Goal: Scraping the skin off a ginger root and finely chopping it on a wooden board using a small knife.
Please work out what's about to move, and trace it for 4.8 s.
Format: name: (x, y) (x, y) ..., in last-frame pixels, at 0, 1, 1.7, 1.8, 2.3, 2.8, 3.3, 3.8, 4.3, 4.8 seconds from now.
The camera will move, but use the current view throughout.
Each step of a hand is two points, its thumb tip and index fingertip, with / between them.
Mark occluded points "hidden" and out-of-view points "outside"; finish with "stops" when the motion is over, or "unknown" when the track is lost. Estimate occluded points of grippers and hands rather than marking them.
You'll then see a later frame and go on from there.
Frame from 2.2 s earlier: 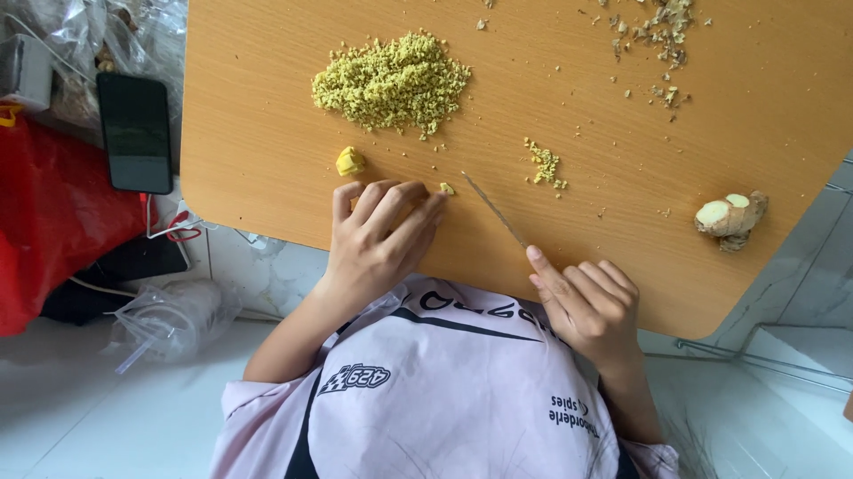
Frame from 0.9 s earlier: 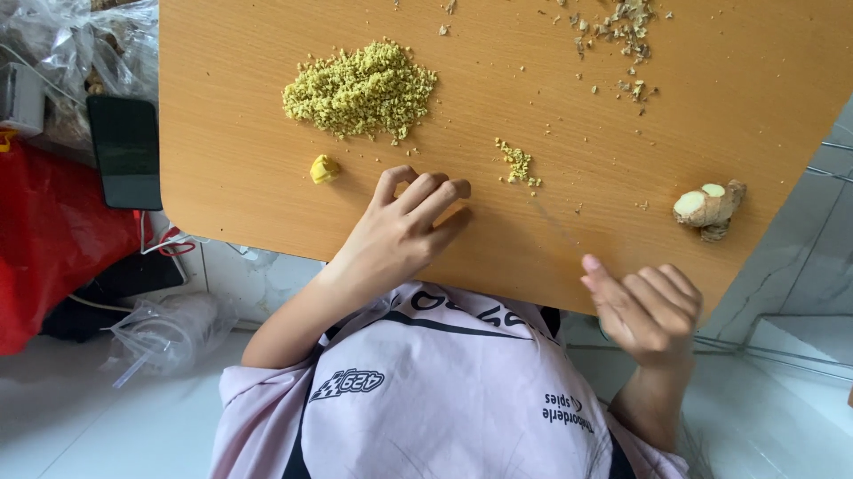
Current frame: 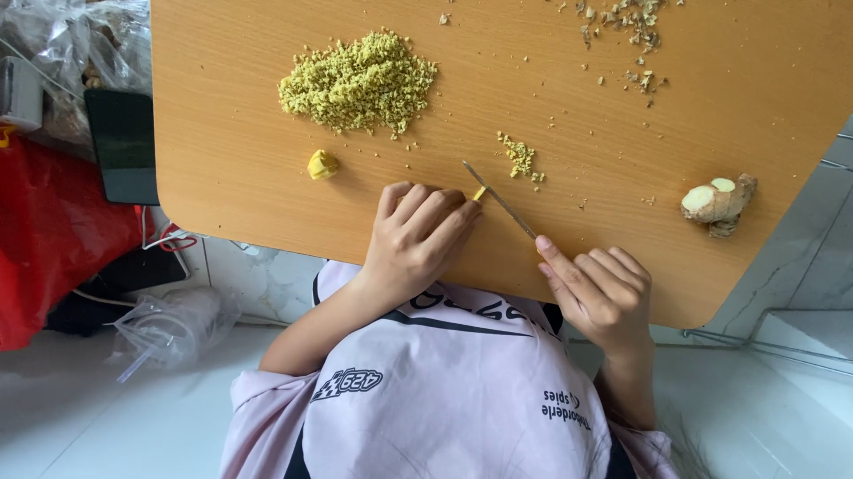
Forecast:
left hand: (475, 207)/(479, 202) (471, 194)/(480, 175) (473, 190)/(474, 177) (472, 191)/(475, 180) (473, 190)/(470, 181) (470, 189)/(465, 178) (471, 192)/(464, 179) (474, 194)/(469, 176) (474, 195)/(462, 177) (468, 194)/(459, 180)
right hand: (551, 253)/(539, 239) (553, 256)/(539, 239) (566, 254)/(546, 239) (566, 256)/(547, 238) (560, 251)/(543, 236) (569, 250)/(545, 238) (563, 249)/(539, 238) (564, 248)/(542, 235) (561, 252)/(542, 239) (576, 235)/(547, 232)

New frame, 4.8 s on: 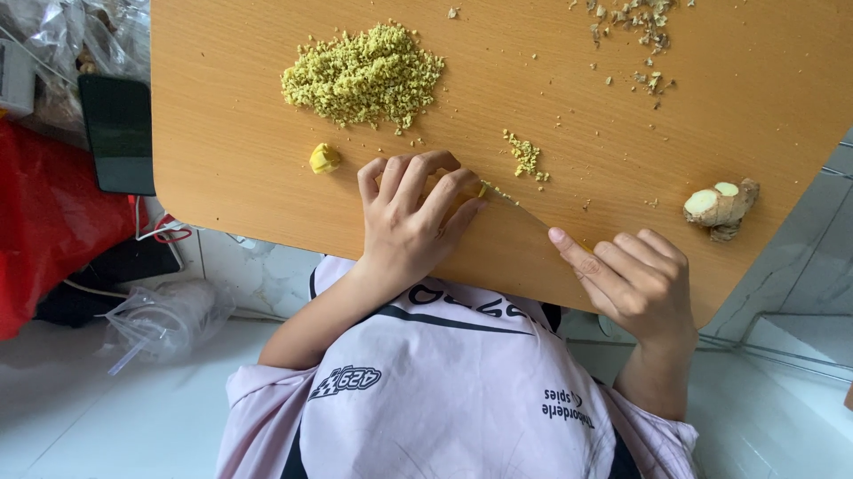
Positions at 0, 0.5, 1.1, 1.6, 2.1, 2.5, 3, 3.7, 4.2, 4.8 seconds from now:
right hand: (585, 234)/(555, 230) (580, 232)/(554, 229) (577, 233)/(554, 228) (569, 247)/(551, 233) (566, 249)/(549, 236) (565, 246)/(548, 234) (566, 245)/(546, 234) (567, 248)/(549, 238) (562, 245)/(545, 233) (571, 244)/(550, 235)

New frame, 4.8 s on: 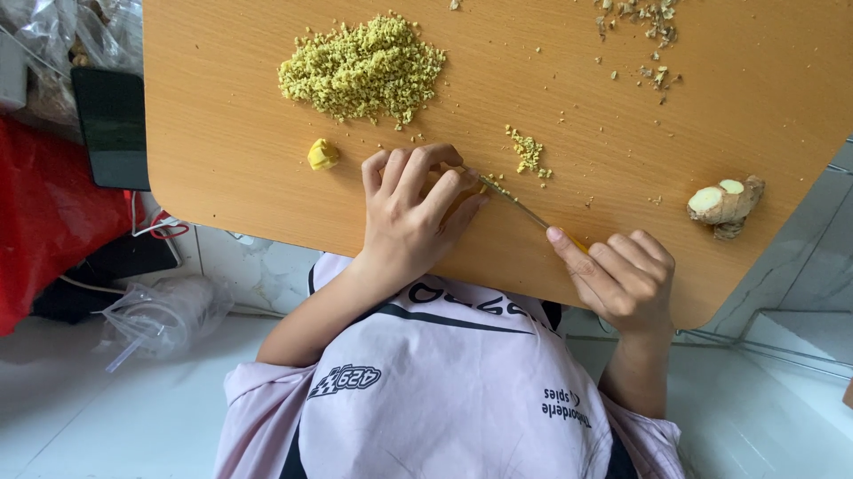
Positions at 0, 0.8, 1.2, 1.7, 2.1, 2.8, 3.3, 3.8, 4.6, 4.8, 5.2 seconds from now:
left hand: (480, 183)/(468, 179) (478, 183)/(462, 185) (478, 185)/(461, 180) (480, 186)/(459, 185) (478, 187)/(459, 185) (480, 187)/(456, 184) (477, 187)/(460, 182) (476, 185)/(454, 184) stops

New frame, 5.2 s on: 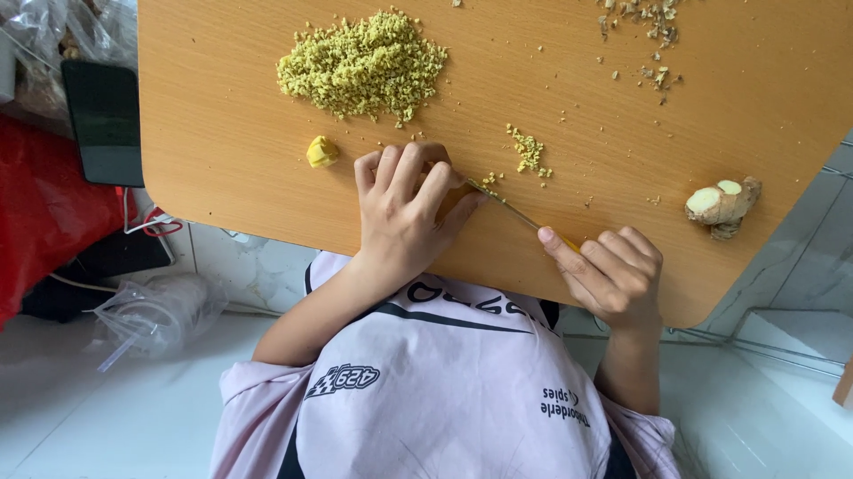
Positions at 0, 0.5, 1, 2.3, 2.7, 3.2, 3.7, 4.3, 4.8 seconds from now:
small knife with yellow handle: (532, 224) (535, 227) (532, 227) (534, 233) (535, 232) (529, 227) (532, 232) (526, 228) (568, 215)
left hand: (482, 185)/(454, 182) (485, 184)/(460, 179) (489, 186)/(459, 180) (472, 190)/(471, 163) (475, 193)/(472, 159) (468, 198)/(469, 139) (474, 200)/(471, 141) (470, 200)/(466, 134) (484, 177)/(476, 151)
right hand: (560, 239)/(544, 232) (562, 246)/(550, 234) (555, 245)/(544, 234) (562, 252)/(552, 242) (565, 247)/(551, 238) (563, 251)/(543, 240) (555, 245)/(544, 239) (552, 247)/(537, 237) (578, 239)/(583, 220)

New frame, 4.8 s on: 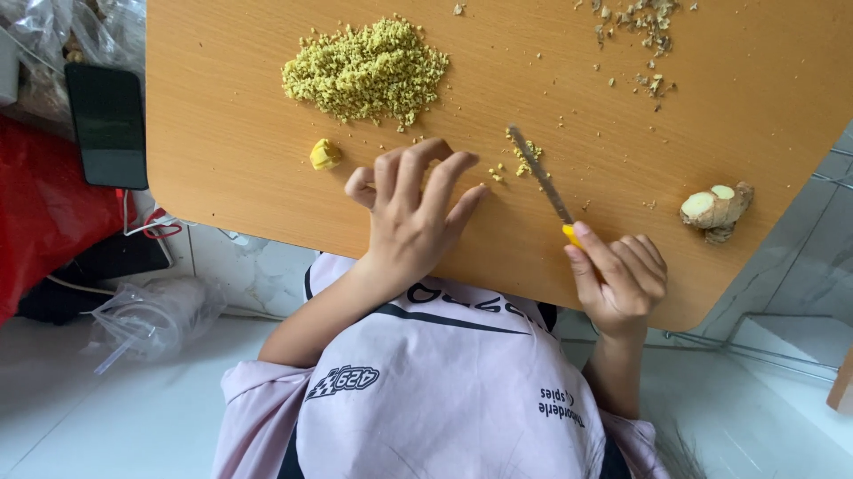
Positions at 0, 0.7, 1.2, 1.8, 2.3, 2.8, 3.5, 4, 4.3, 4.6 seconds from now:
small knife with yellow handle: (564, 217) (575, 210) (590, 203) (564, 209) (558, 219) (551, 217) (532, 218) (548, 211) stops
small heap of chopped ginger: (528, 158) (523, 161) (524, 169) (521, 180) stops
left hand: (482, 179)/(475, 153) (509, 160)/(523, 158) (524, 183)/(538, 173) (493, 176)/(542, 145) (485, 176)/(540, 141) (485, 177)/(539, 143) (494, 173)/(534, 142) stops
right hand: (573, 240)/(578, 221) (579, 234)/(586, 213) (594, 229)/(601, 205) (575, 233)/(574, 211) (571, 248)/(566, 225) (555, 249)/(556, 223) (528, 257)/(531, 226) (551, 244)/(550, 217) stops

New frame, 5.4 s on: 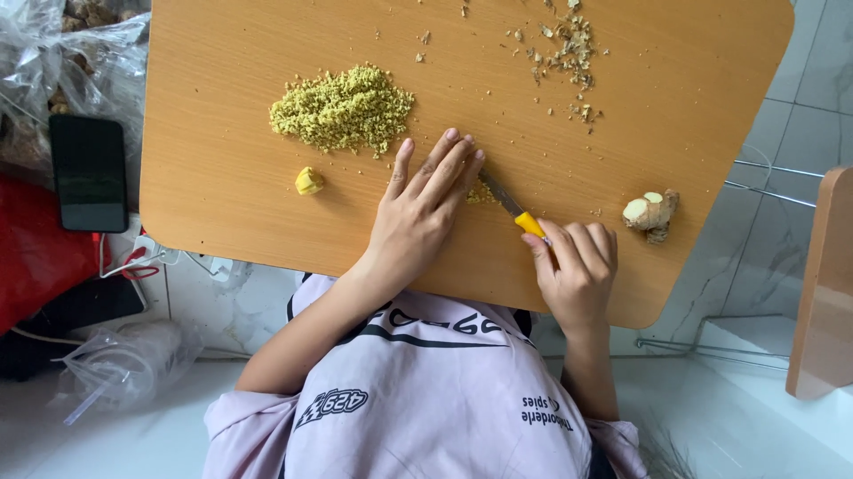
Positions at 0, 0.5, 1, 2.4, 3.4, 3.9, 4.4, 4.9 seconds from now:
small knife with yellow handle: (517, 214) (546, 195) (542, 204) (555, 179) (555, 177) (561, 178) (560, 187) (568, 229)
left hand: (451, 187)/(483, 155) (456, 183)/(476, 168) (448, 204)/(460, 209) (473, 182)/(467, 192) (481, 181)/(472, 187) (478, 179)/(480, 180) (479, 176)/(474, 183) (332, 198)/(328, 168)
right hand: (523, 235)/(538, 219) (566, 207)/(575, 189) (558, 203)/(561, 193) (573, 172)/(574, 164) (614, 145)/(628, 183) (642, 146)/(630, 174) (618, 174)/(623, 192) (580, 254)/(589, 261)

